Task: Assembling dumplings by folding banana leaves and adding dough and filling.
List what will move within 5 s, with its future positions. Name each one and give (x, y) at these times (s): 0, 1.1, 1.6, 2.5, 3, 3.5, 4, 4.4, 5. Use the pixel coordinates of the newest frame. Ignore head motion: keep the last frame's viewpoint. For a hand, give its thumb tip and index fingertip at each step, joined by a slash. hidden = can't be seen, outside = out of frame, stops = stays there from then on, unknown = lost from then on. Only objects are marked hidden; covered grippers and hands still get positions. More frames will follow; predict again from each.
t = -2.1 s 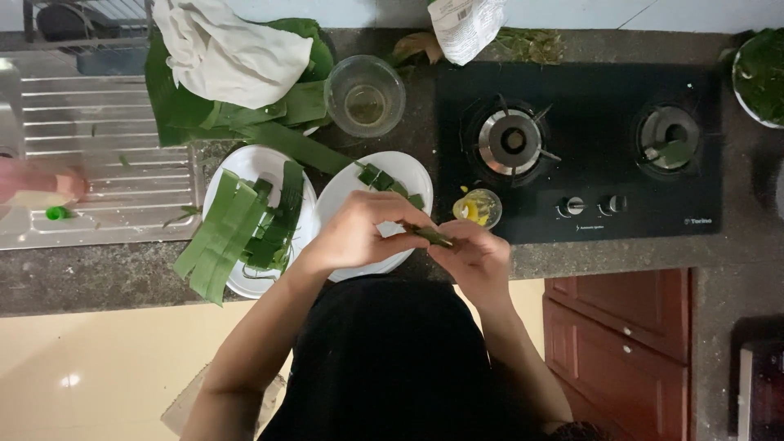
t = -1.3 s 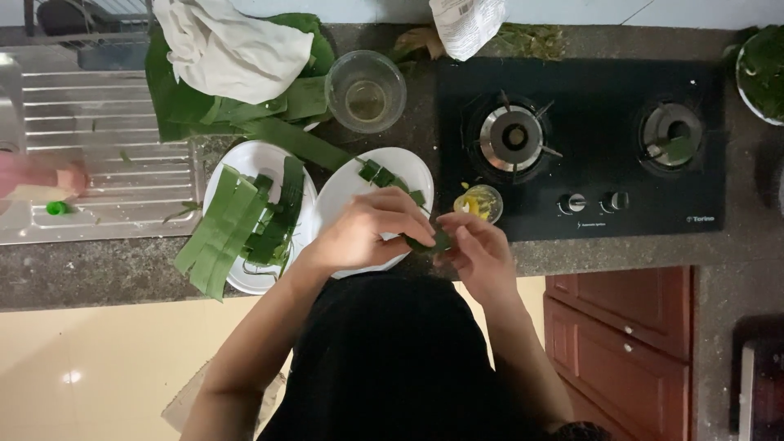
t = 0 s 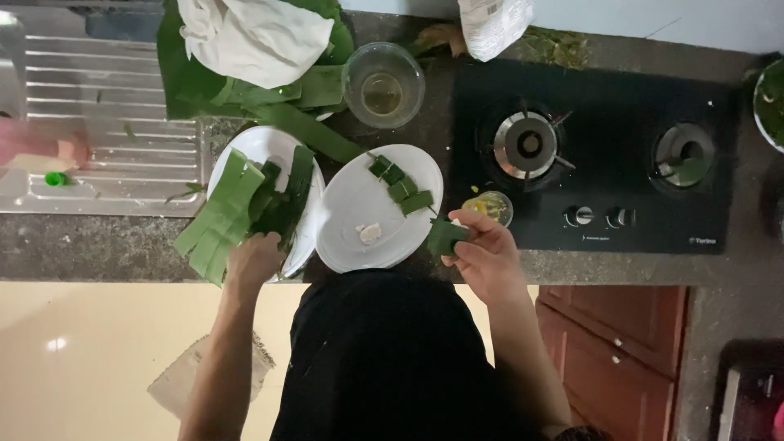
thin banana leaf tie strip: hidden hidden hidden hidden (302, 213) (297, 184) (311, 164) (306, 169) (296, 170)
left hand: (280, 257)/(276, 250) (263, 223)/(256, 207) (281, 203)/(276, 196) (304, 217)/(296, 168) (291, 187)/(295, 173) (304, 186)/(297, 173) (306, 175)/(309, 176) (306, 181)/(307, 180) (294, 180)/(302, 189)
right hand: (452, 246)/(451, 215) (449, 254)/(459, 231) (447, 253)/(456, 231) (447, 247)/(456, 227) (449, 240)/(458, 223) (444, 239)/(453, 220) stops

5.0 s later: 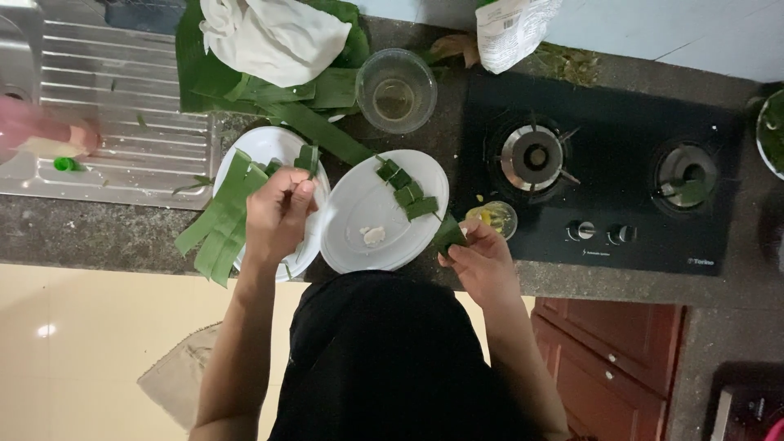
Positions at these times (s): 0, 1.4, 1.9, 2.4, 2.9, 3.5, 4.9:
folded banana leaf packet: (448, 234) (438, 234) (435, 234) (426, 240) (420, 240) (428, 239) (420, 300)
thin banana leaf tie strip: (312, 170) hidden (442, 256) (463, 271) (442, 253) (439, 256) (446, 264)
left hand: (309, 179)/(316, 189) (357, 238)/(367, 234) (426, 265)/(426, 264) (439, 281)/(435, 279) (431, 260)/(428, 263) (426, 268)/(422, 268) (426, 270)/(421, 263)
right hand: (450, 250)/(457, 232) (442, 244)/(450, 232) (445, 251)/(494, 209) (436, 249)/(476, 205) (437, 254)/(479, 214) (440, 253)/(446, 231) (438, 296)/(434, 296)

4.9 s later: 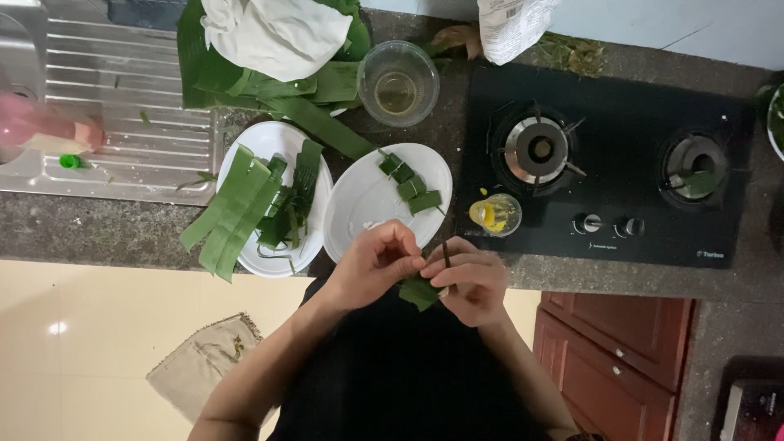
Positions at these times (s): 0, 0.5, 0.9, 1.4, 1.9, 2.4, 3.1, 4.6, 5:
folded banana leaf packet: (419, 292) (413, 289) (405, 282) (408, 262) (411, 240) (415, 215) (428, 193) (419, 189) (419, 188)
thin banana leaf tie strip: (445, 255) (433, 250) (415, 239) hidden hidden hidden (438, 169) stops
left hand: (425, 261)/(420, 254) (425, 250)/(429, 249) (417, 238)/(418, 242) (362, 240)/(369, 249) (366, 253)/(379, 258) (413, 176)/(415, 189) (435, 171)/(435, 179) (431, 174)/(428, 179) (438, 181)/(430, 186)
right hand: (437, 287)/(432, 287) (431, 274)/(427, 282) (416, 264)/(412, 274) (381, 267)/(366, 269) (392, 280)/(373, 279) (422, 196)/(420, 186) (443, 170)/(432, 160) (430, 174)/(423, 157) (422, 178)/(421, 154)

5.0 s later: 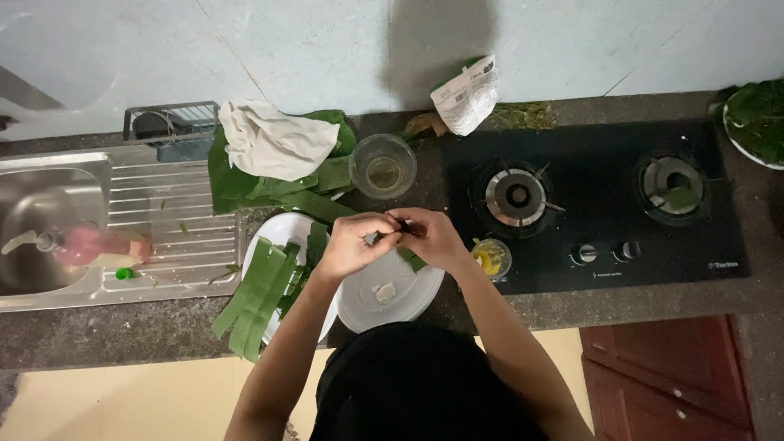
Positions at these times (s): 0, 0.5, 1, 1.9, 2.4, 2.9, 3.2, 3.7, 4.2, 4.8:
folded banana leaf packet: (393, 242) (391, 241) (390, 240) (393, 252) (395, 251) (398, 250) (400, 250) (405, 252) stops
left hand: (401, 232)/(395, 236) (399, 226)/(395, 231) (387, 224)/(385, 228) (391, 228)/(386, 227) (391, 229)/(386, 222) (393, 234)/(398, 227) (396, 232)/(398, 231) (393, 236)/(388, 235) (396, 239)/(391, 235) (396, 250)/(390, 238)
right hand: (394, 233)/(390, 214) (399, 227)/(394, 218) (401, 224)/(397, 222) (397, 230)/(394, 228) (399, 229)/(397, 229) (400, 225)/(399, 226) (403, 223)/(401, 225) (405, 223)/(403, 229) (403, 229)/(402, 234) (403, 232)/(401, 239)

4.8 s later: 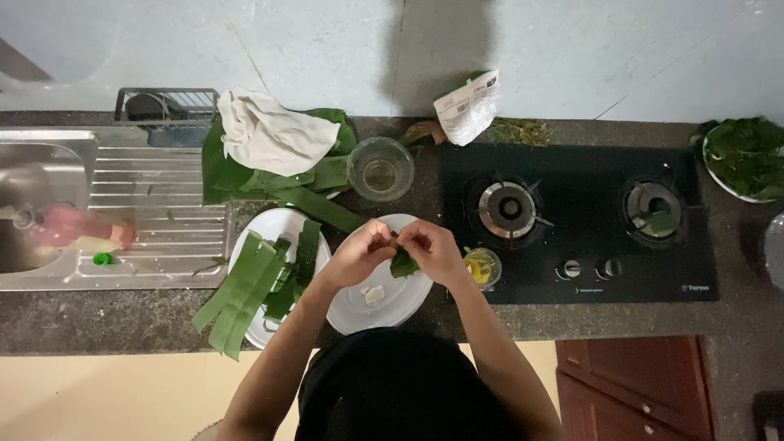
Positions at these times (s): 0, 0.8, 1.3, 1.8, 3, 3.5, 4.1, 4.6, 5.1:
folded banana leaf packet: (403, 262) (405, 261) (406, 262) (406, 258) (404, 260) (405, 261) (408, 260) (419, 264) (416, 269)
thin banana leaf tie strip: (396, 236) (395, 237) (396, 236) (397, 235) (395, 234) (397, 235) (403, 236) (398, 261) (396, 269)
left hand: (393, 253)/(388, 241) (394, 250)/(387, 243) (397, 250)/(392, 245) (394, 250)/(392, 242) (393, 257)/(390, 250) (394, 256)/(392, 248) (396, 255)/(400, 251) (409, 268)/(409, 261) (407, 275)/(404, 263)
right hand: (402, 236)/(400, 242) (402, 236)/(401, 243) (403, 234)/(403, 243) (404, 231)/(405, 239) (403, 236)/(402, 240) (404, 238)/(402, 240) (407, 238)/(406, 240) (420, 228)/(422, 233) (418, 251)/(427, 229)

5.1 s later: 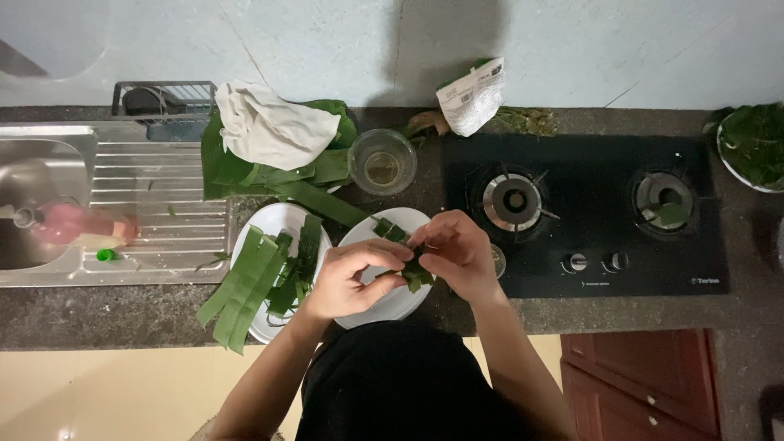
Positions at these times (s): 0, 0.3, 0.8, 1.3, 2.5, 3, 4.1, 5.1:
folded banana leaf packet: (416, 271) (417, 269) (421, 272) (424, 276) (434, 274) (440, 272) (400, 283) (406, 274)
thin banana leaf tie strip: (396, 272) (396, 271) (399, 279) (408, 285) (410, 287) (414, 283) (404, 259) (402, 253)
left hand: (406, 279)/(403, 267) (405, 279)/(397, 258) (408, 286)/(402, 262) (410, 286)/(404, 279) (406, 296)/(397, 296) (406, 294)/(398, 291) (401, 260)/(395, 256) (402, 255)/(404, 246)
right hand: (419, 252)/(428, 230) (421, 247)/(431, 236) (427, 254)/(443, 245) (426, 259)/(442, 250) (443, 264)/(466, 251) (452, 265)/(475, 251) (405, 262)/(411, 253) (397, 253)/(401, 245)

